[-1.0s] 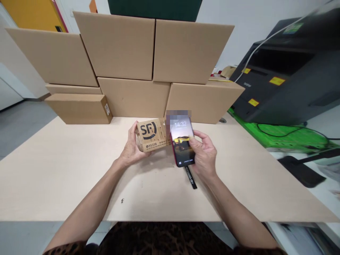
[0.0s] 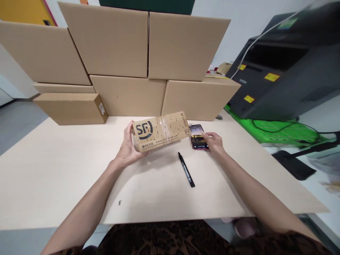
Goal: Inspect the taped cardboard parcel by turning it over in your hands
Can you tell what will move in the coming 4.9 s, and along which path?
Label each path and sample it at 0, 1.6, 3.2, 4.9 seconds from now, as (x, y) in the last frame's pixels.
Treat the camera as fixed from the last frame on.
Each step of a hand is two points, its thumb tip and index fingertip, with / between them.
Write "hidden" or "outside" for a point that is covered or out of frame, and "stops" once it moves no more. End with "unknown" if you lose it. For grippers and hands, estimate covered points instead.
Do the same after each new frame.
taped cardboard parcel: (161, 131) (164, 132) (173, 119) (163, 133)
left hand: (148, 152)/(132, 120) (150, 153)/(135, 121) (129, 140)/(141, 129) (132, 142)/(133, 124)
right hand: (199, 131)/(204, 134) (180, 148)/(187, 125) unknown

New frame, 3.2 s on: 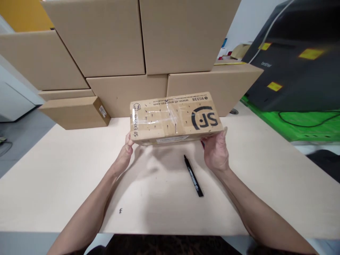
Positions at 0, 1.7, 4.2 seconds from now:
taped cardboard parcel: (175, 120) (164, 136) (174, 145)
left hand: (126, 146)/(142, 131) (129, 148)/(132, 127) (149, 174)/(141, 145)

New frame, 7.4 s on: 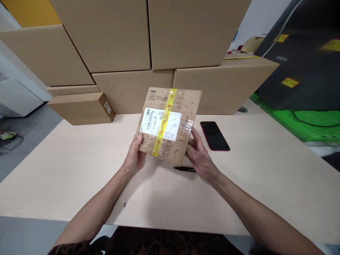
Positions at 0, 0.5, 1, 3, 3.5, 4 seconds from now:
taped cardboard parcel: (169, 125) (174, 133) (175, 142) (194, 132) (187, 129) (183, 137)
left hand: (142, 133)/(148, 130) (146, 133)/(158, 141) (150, 142)/(159, 136) (151, 152)/(150, 125) (160, 164)/(152, 127) (155, 158)/(149, 124)
right hand: (185, 151)/(188, 125) (182, 156)/(187, 146) (184, 163)/(199, 138) (207, 151)/(195, 138) (208, 146)/(200, 128) (202, 148)/(190, 133)

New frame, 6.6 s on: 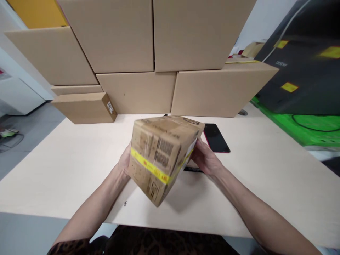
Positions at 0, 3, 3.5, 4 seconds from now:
taped cardboard parcel: (164, 156) (175, 145) (183, 139) (173, 142)
left hand: (139, 131)/(151, 136) (146, 141)/(139, 117) (145, 173)/(142, 117) (139, 144)/(142, 119)
right hand: (194, 138)/(185, 137) (206, 132)/(188, 131) (198, 153)/(194, 130) (205, 135)/(189, 127)

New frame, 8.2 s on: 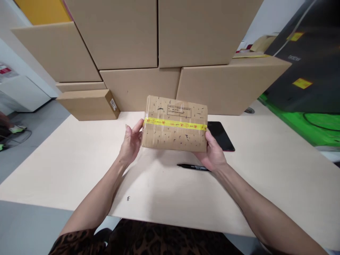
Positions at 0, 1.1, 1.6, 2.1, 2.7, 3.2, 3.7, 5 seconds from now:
taped cardboard parcel: (175, 125) (176, 128) (171, 131) (167, 127) (165, 126) (168, 129) stops
smartphone with red case: (220, 136) (220, 136) (220, 136) (220, 136) (220, 136) (220, 136) (220, 136) (215, 130)
black marker pen: (194, 167) (194, 167) (194, 167) (195, 167) (217, 167) (249, 150) (216, 145) (204, 169)
left hand: (127, 123)/(147, 120) (146, 137)/(150, 124) (151, 136)/(153, 128) (149, 132)/(151, 128) (148, 131)/(151, 128) (149, 131)/(152, 133) (150, 132)/(151, 132) (152, 127)/(152, 134)
right hand: (205, 128)/(194, 127) (211, 126)/(197, 125) (212, 125)/(201, 123) (201, 168)/(196, 162) (219, 176)/(207, 168) (234, 143)/(240, 146) (205, 137)/(207, 147) (207, 137)/(224, 128)

